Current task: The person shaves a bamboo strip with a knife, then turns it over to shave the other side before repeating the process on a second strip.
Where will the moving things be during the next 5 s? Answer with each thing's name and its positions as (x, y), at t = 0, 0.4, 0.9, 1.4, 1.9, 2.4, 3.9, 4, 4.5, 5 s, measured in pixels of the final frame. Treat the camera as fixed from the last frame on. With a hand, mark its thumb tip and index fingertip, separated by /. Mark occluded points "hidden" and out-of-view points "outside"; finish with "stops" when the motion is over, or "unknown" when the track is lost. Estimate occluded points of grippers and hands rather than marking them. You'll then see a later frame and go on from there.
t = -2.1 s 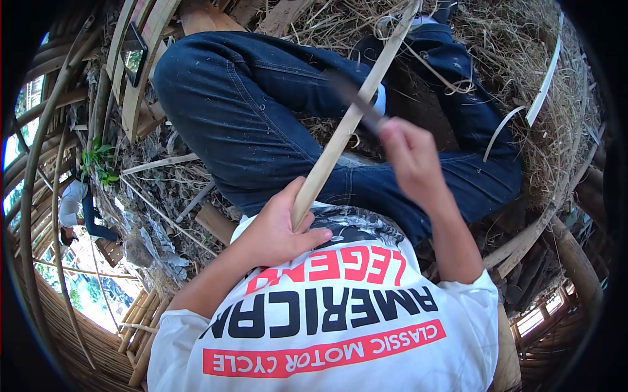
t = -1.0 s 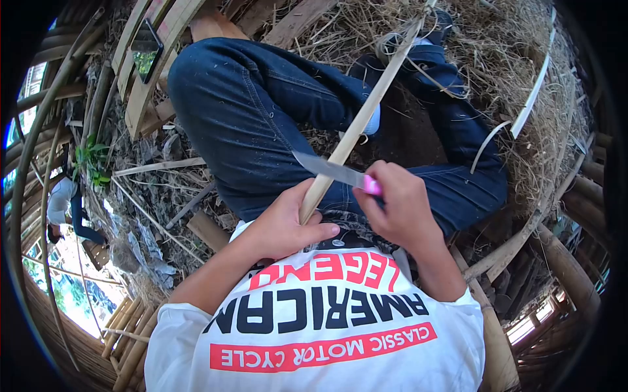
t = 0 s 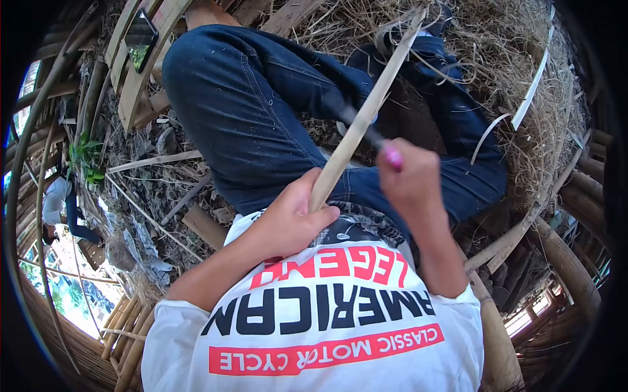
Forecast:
long flat bamboo strip: (370, 108) (376, 111) (373, 122) (371, 124) (364, 125) (367, 129) (361, 117) (360, 118) (355, 126) (354, 126)
knife with pink handle: (368, 131) (397, 109) (384, 126) (369, 123) (373, 111) (394, 104) (388, 95) (357, 120) (360, 115) (385, 98)
left hand: (340, 208)/(335, 186) (346, 208)/(338, 182) (345, 217)/(342, 191) (344, 219)/(335, 197) (342, 213)/(330, 192) (341, 216)/(339, 175) (337, 200)/(327, 177) (336, 198)/(325, 183) (330, 201)/(323, 178) (329, 202)/(324, 174)
right hand: (380, 148)/(391, 153) (394, 132)/(400, 141) (382, 138)/(388, 149) (376, 138)/(386, 146) (385, 126)/(397, 133) (398, 123)/(406, 123) (397, 115)/(393, 126) (385, 122)/(381, 133) (380, 125)/(380, 137) (400, 108)/(398, 128)

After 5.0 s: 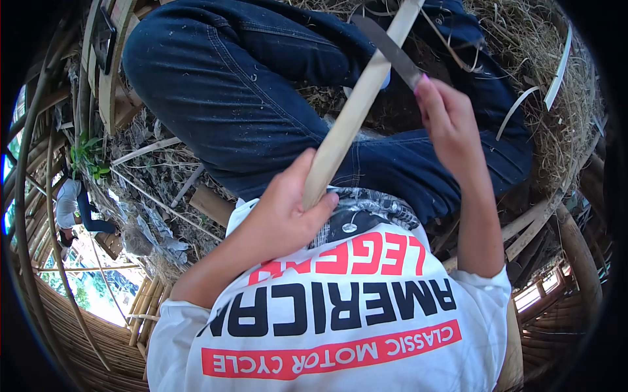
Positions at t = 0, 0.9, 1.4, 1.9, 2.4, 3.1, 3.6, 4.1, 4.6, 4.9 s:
long flat bamboo strip: (362, 98) (360, 94) (365, 100) (363, 100) (367, 103) (417, 13) (423, 3) (410, 13) (413, 11) (405, 15)
knife with pink handle: (400, 62) (418, 55) (399, 63) (390, 69) (387, 75) (394, 56) (379, 67) (411, 36) (370, 93) (358, 90)
left hand: (335, 194)/(328, 159) (337, 190)/(329, 152) (341, 192)/(327, 162) (339, 192)/(330, 152) (342, 190)/(331, 169) (345, 191)/(334, 163) (336, 201)/(324, 168) (332, 208)/(326, 172) (350, 199)/(325, 189) (347, 205)/(329, 189)
right hand: (420, 76)/(417, 100) (419, 86)/(428, 89) (407, 88)/(425, 94) (399, 93)/(416, 99) (403, 93)/(419, 100) (413, 75)/(428, 82) (401, 83)/(412, 91) (423, 52)/(430, 65) (391, 115)/(396, 123) (384, 98)/(397, 108)

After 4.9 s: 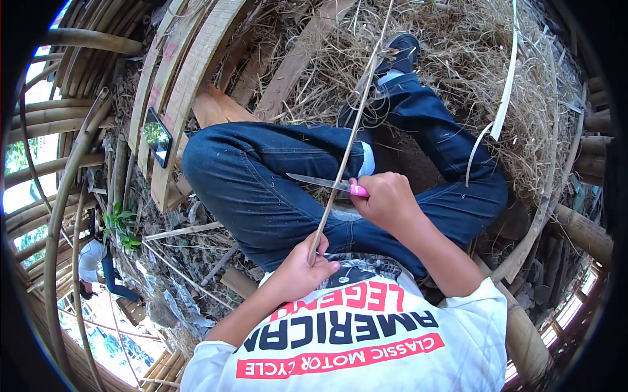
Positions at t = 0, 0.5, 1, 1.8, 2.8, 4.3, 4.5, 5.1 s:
long flat bamboo strip: (357, 124) (356, 128) (357, 130) (357, 136) (353, 144) (350, 144) (350, 140) (342, 145)
knife with pink handle: (336, 185) (347, 152) (347, 163) (351, 149) (342, 158) (381, 136) (372, 135) (348, 143)
left hand: (339, 261)/(324, 252) (338, 266)/(322, 254) (338, 267)/(325, 253) (337, 267)/(327, 248) (331, 272)/(324, 252) (333, 267)/(323, 246) (327, 260)/(322, 244) (326, 261)/(318, 245)
right hand: (353, 187)/(364, 192) (365, 160)/(371, 162) (363, 168)/(371, 173) (364, 156)/(375, 159) (357, 162)/(369, 164) (391, 150)/(385, 169) (387, 151)/(379, 158) (367, 149)/(366, 149)

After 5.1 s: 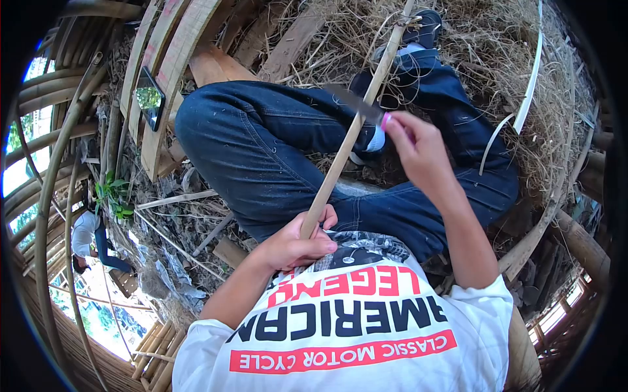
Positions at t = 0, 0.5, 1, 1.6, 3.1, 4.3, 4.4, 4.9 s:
long flat bamboo strip: (362, 113) (362, 119) (366, 121) (373, 125) (366, 143) (356, 152) (356, 153) (356, 159)
knife with pink handle: (369, 112) (382, 97) (366, 124) (347, 180) (367, 149) (362, 140) (363, 138) (396, 123)
left hand: (336, 243)/(326, 224) (342, 246)/(328, 225) (349, 239)/(331, 221) (360, 240)/(343, 222) (362, 247)/(345, 228) (358, 250)/(342, 227) (357, 251)/(341, 229) (352, 254)/(337, 228)
right hand: (390, 120)/(387, 121) (398, 112)/(396, 114) (380, 142)/(382, 140) (360, 183)/(372, 186) (382, 166)/(386, 168) (380, 157)/(386, 160) (378, 159)/(385, 163) (404, 140)/(411, 152)

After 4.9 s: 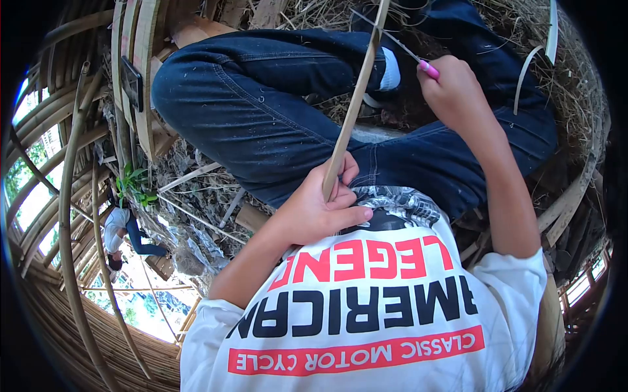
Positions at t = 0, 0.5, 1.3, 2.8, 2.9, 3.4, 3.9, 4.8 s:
long flat bamboo strip: (359, 93) (354, 86) (354, 93) (362, 96) (361, 93) (368, 95) (367, 81) (355, 72)
knife with pink handle: (404, 48) (357, 95) (338, 117) (345, 103) (333, 120) (341, 131) (418, 53) (371, 78)
left hand: (367, 212)/(346, 181) (372, 196)/(350, 168) (367, 202)/(346, 174) (376, 204)/(359, 169) (375, 204)/(358, 170) (377, 208)/(362, 173) (360, 161)/(344, 173) (342, 174)/(331, 165)
right hand: (418, 67)/(430, 82) (380, 114)/(391, 120) (351, 131)/(378, 128) (355, 122)/(384, 123) (350, 133)/(379, 130) (359, 144)/(374, 135) (443, 81)/(431, 81) (406, 77)/(401, 81)

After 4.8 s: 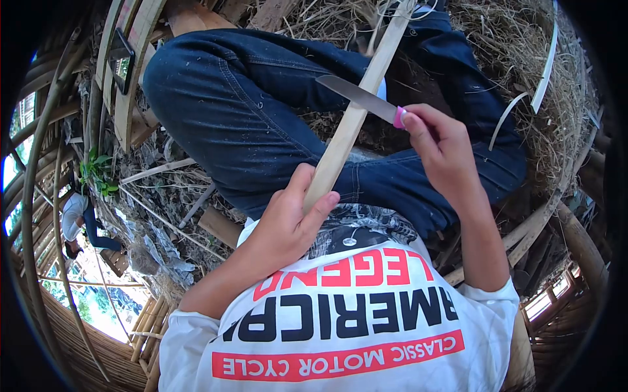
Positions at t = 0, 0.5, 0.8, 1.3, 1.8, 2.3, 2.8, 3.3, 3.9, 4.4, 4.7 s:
long flat bamboo strip: (363, 98) (373, 73) (377, 72) (383, 75) (400, 70) (405, 38) (413, 21) (413, 21) (400, 13) (413, 15) (402, 18)
knife with pink handle: (375, 105) (364, 126) (357, 135) (379, 94) (404, 86) (384, 79) (333, 134) (349, 111) (377, 76) (373, 76) (424, 65)
left hand: (337, 193)/(324, 183) (336, 190)/(326, 186) (339, 192)/(335, 184) (349, 196)/(344, 192) (364, 200)/(352, 196) (343, 200)/(331, 189) (334, 197)/(319, 187) (331, 214)/(315, 206) (321, 214)/(303, 195) (339, 209)/(329, 175) (330, 194)/(317, 167)
right hand: (409, 111)/(401, 113) (386, 141)/(396, 133) (379, 138)/(387, 139) (398, 102)/(407, 114) (422, 103)/(429, 109) (401, 96)/(411, 105) (357, 157)/(373, 153) (371, 133)/(388, 139) (401, 92)/(406, 106) (397, 98)/(405, 111) (416, 90)/(414, 106)

